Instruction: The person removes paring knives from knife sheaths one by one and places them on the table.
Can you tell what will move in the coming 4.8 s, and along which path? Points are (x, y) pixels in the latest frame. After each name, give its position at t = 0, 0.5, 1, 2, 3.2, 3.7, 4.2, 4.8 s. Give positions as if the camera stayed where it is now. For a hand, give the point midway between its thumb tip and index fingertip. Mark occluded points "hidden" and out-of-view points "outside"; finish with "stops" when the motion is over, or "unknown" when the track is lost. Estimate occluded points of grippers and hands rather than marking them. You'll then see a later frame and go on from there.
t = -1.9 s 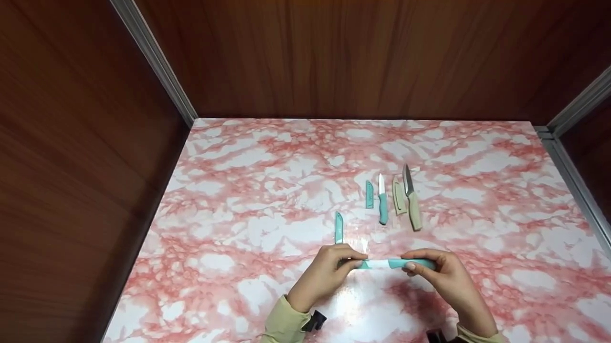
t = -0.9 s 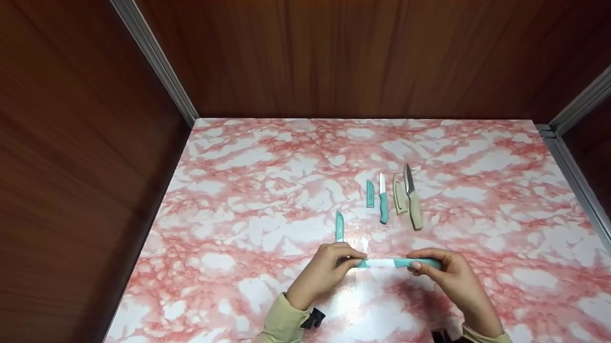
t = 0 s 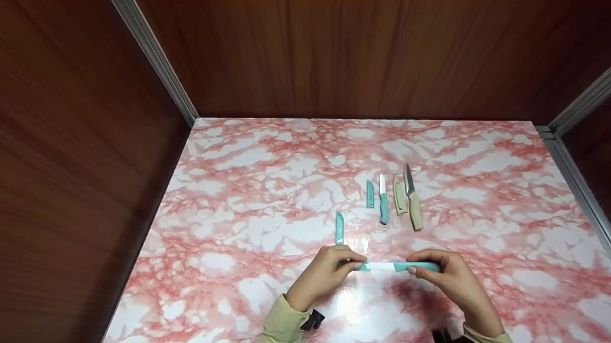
teal paring knife with white blade: (400, 267) (400, 268) (401, 271) (403, 262) (404, 252) (398, 252) (391, 252) (384, 251)
teal knife sheath: (355, 266) (355, 267) (355, 268) (344, 258) (341, 254) (344, 255) (344, 251) (345, 247)
left hand: (370, 261) (370, 262) (370, 263) (356, 253) (356, 255) (356, 254) (351, 246) (351, 236)
right hand: (412, 260) (413, 263) (411, 266) (412, 260) (408, 251) (401, 251) (394, 252) (387, 253)

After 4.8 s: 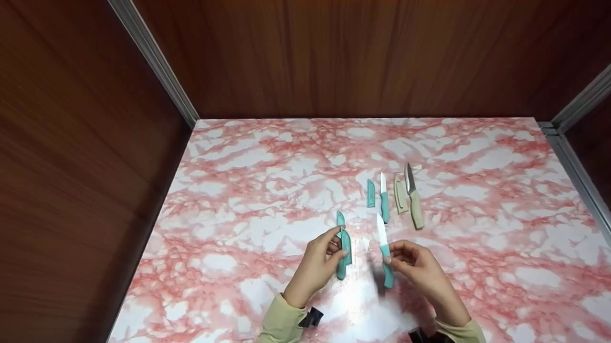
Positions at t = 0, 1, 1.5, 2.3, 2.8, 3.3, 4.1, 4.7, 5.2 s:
teal paring knife with white blade: (385, 251) (376, 239) (374, 233) (370, 224) (369, 219) (369, 215) (366, 205) (364, 200) (362, 198)
teal knife sheath: (346, 247) (345, 239) (344, 231) (344, 220) (345, 214) (346, 210) (349, 201) (349, 196) (347, 195)
left hand: (351, 235) (348, 228) (348, 221) (348, 210) (349, 204) (350, 201) (352, 192) (353, 186) (351, 185)
right hand: (388, 252) (381, 239) (379, 233) (377, 223) (374, 218) (374, 212) (373, 202) (370, 197) (367, 194)

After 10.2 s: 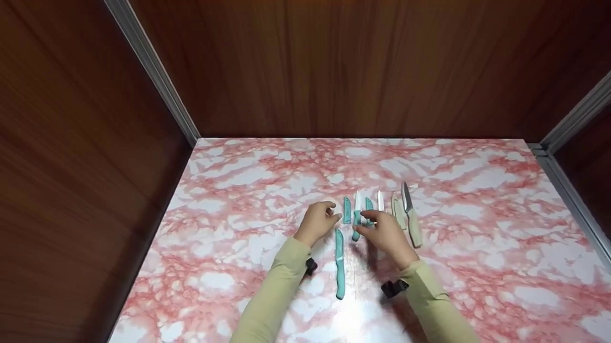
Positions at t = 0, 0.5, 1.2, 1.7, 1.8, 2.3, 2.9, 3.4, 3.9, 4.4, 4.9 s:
left hand: (344, 208) (345, 223) (338, 233) (339, 239) (338, 241) (341, 243) (343, 245) unknown
right hand: (362, 216) (356, 226) (356, 242) (349, 259) stops

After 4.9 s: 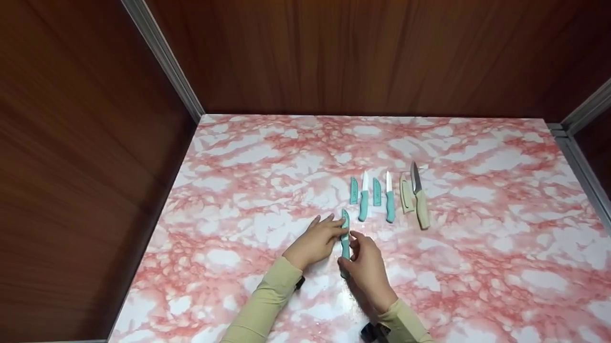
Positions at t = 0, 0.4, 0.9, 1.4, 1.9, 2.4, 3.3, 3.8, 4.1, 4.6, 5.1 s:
teal paring knife in teal sheath: (346, 243) (346, 244) (345, 243) (346, 242) (348, 242) (350, 240) (361, 237) (368, 236) (371, 236) (374, 240) (377, 242)
left hand: (349, 230) (349, 230) (348, 230) (349, 229) (351, 228) (351, 226) (356, 225) (361, 226) (362, 229) (364, 233) (366, 237)
right hand: (350, 241) (351, 245) (351, 250) (351, 250) (354, 247) (353, 241) (367, 240) (377, 237) (383, 237) (387, 240) (393, 240)

